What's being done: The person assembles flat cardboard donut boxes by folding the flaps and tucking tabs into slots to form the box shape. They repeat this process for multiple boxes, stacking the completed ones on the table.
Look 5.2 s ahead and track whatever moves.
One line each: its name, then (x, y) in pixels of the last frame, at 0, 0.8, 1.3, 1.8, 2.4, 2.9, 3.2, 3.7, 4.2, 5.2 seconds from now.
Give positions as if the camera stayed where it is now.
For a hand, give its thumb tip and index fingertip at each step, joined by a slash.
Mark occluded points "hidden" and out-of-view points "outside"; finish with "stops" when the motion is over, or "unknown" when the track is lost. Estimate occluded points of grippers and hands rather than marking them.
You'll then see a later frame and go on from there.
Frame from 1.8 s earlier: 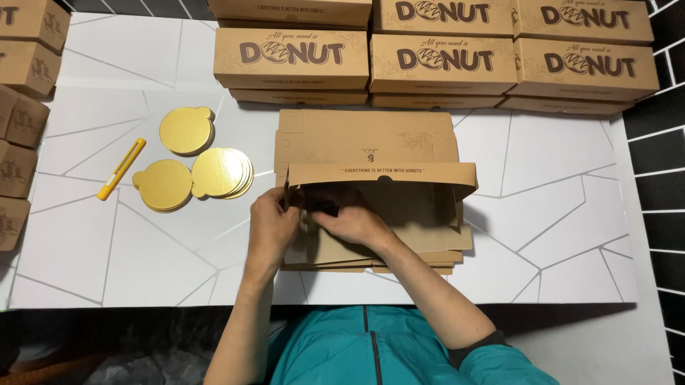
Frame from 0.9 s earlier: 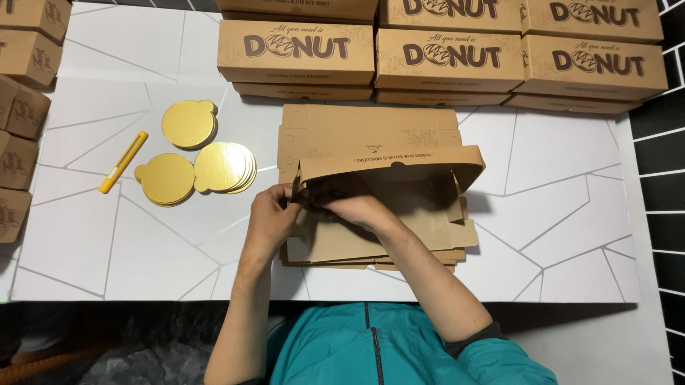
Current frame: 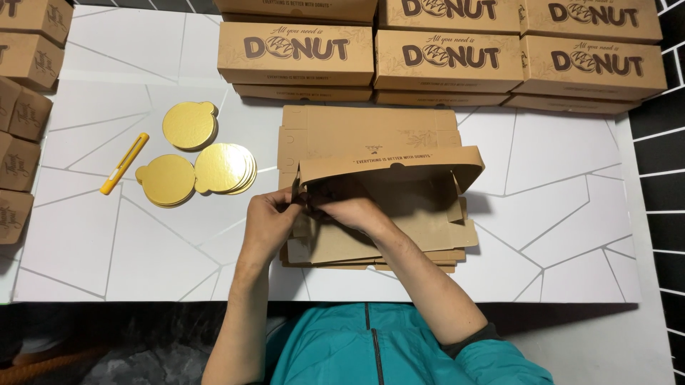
left hand: (307, 202)/(310, 204) (293, 205)/(289, 191) (292, 203)/(283, 184) (292, 200)/(287, 183) (297, 196)/(284, 179) (297, 200)/(289, 176) (294, 200)/(287, 174) (299, 196)/(289, 171) (313, 205)/(304, 187) (311, 196)/(280, 175)
right hand: (300, 194)/(304, 194) (307, 206)/(306, 199) (307, 199)/(306, 188) (308, 209)/(324, 220) (305, 211)/(324, 223) (304, 208)/(330, 218) (306, 211)/(329, 221) (302, 199)/(313, 196) (304, 205)/(323, 218) (445, 197)/(461, 208)

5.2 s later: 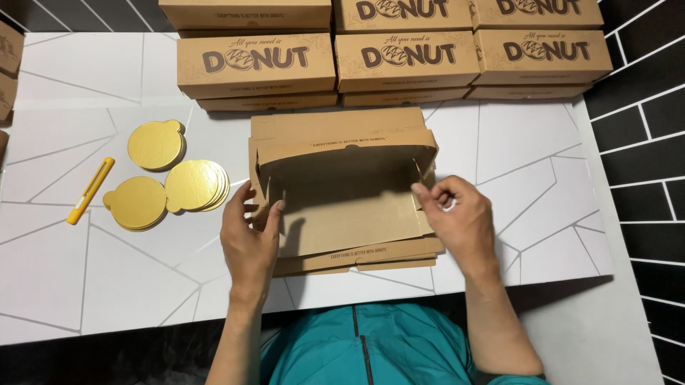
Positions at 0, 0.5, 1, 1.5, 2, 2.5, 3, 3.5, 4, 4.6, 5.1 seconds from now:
brown cardboard donut box: (345, 197) (343, 201) (338, 204) (334, 208) (334, 209) (332, 209) (335, 212) (331, 214) (331, 208) (330, 219) (327, 188)
left hand: (282, 204)/(248, 186) (440, 248)/(408, 223) (423, 227)/(406, 222) (415, 200)/(403, 203) (417, 199)/(404, 200) (419, 196)/(406, 196) (438, 198)/(409, 203) (416, 211)/(405, 204) (417, 208)/(405, 204) (413, 208)/(405, 205) (411, 208)/(403, 197)
right hand: (414, 191)/(430, 201) (419, 188)/(427, 204) (422, 189)/(421, 186) (418, 201)/(418, 196) (416, 199)/(414, 204) (417, 201)/(414, 205) (412, 204)/(417, 203) (412, 207)/(416, 206) (411, 207)/(411, 199) (413, 205)/(412, 203) (410, 202)/(410, 198)

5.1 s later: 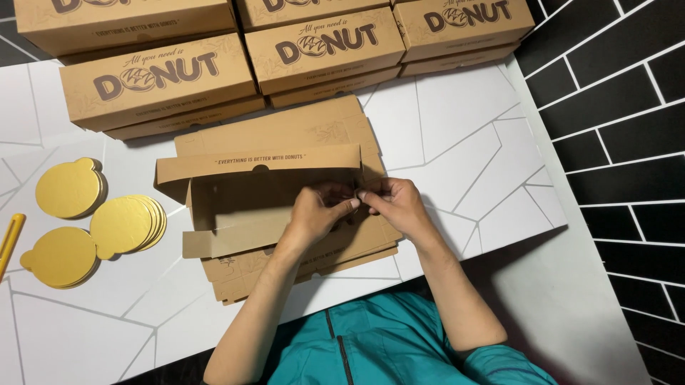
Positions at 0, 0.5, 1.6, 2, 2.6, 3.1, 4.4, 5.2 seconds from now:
left hand: (361, 205)/(353, 193) (363, 197)/(353, 189) (360, 197)/(354, 187) (352, 200)/(351, 182) (198, 227)/(184, 223) (194, 231)/(194, 230) (197, 234)/(210, 236) (197, 234)/(213, 237)
right hand: (360, 197)/(360, 192) (362, 197)/(360, 193) (357, 194)/(359, 183) (353, 194)/(352, 186) (304, 228)/(301, 222) (209, 274)/(214, 259) (202, 242)/(215, 237) (214, 239)/(218, 224)

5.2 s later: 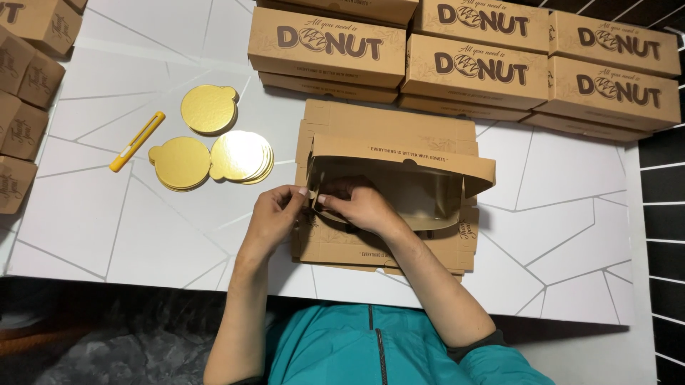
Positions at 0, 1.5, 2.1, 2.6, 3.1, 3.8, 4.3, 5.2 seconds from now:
left hand: (305, 189)/(313, 197) (313, 190)/(314, 203) (316, 193)/(312, 201) (311, 187)/(313, 197) (313, 192)/(314, 197) (316, 195)/(315, 196) (315, 196)/(309, 204) (330, 164)/(324, 137)
right hand: (320, 199)/(322, 188) (319, 204)/(319, 193) (317, 206)/(319, 193) (318, 203)/(318, 193) (318, 203)/(320, 191) (321, 214)/(313, 201) (328, 229)/(324, 213) (474, 205)/(474, 199)

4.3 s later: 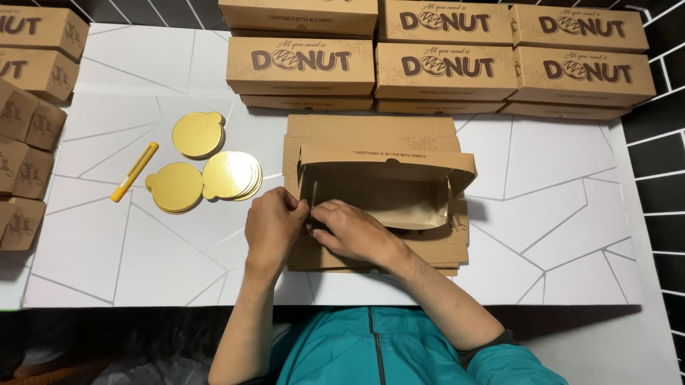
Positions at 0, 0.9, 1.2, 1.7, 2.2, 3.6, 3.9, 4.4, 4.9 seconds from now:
left hand: (301, 205)/(296, 213) (311, 172)/(303, 148) (297, 174)/(305, 160) (301, 194)/(315, 159) (316, 221)/(312, 169) (301, 199)/(301, 171) (297, 205)/(304, 180) (301, 214)/(307, 188) (309, 219)/(309, 190)
right hand: (315, 234)/(311, 220) (455, 197)/(455, 192) (458, 196)/(453, 193) (460, 220)/(447, 168) (438, 237)/(449, 180) (431, 220)/(445, 174) (433, 224)/(446, 176) (449, 218)/(451, 176) (452, 213)/(447, 185)

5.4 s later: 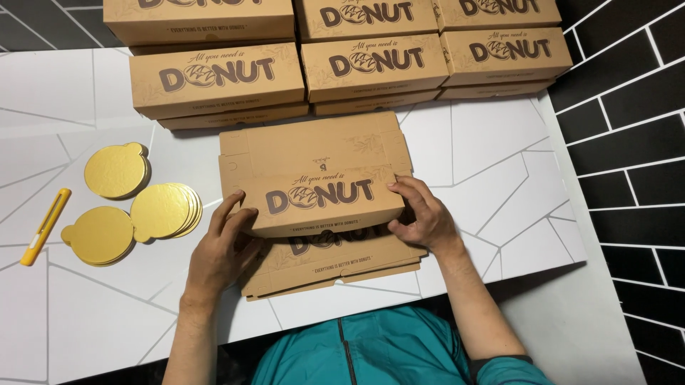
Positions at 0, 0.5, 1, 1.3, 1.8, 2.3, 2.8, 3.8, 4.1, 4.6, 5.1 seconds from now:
brown cardboard donut box: (321, 202) (323, 199) (323, 200) (324, 199) (324, 195) (322, 193) (322, 192) (322, 189) (320, 189) (322, 190) (272, 127)
left hand: (259, 241)/(252, 212) (259, 238)/(258, 209) (262, 236)/(258, 207) (264, 235)/(258, 207) (265, 236)/(264, 207) (264, 236)/(264, 207) (271, 231)/(276, 205) (313, 213)/(293, 185) (314, 208)/(307, 177) (284, 227)/(253, 182) (224, 174)/(161, 143)
right hand: (387, 223)/(390, 186) (403, 212)/(394, 196) (400, 216)/(393, 202) (392, 216)/(392, 200) (394, 205)/(401, 181) (398, 205)/(417, 165) (400, 203)/(404, 177) (359, 192)/(372, 165) (326, 213)/(317, 176) (371, 206)/(374, 160) (362, 161)/(368, 121)

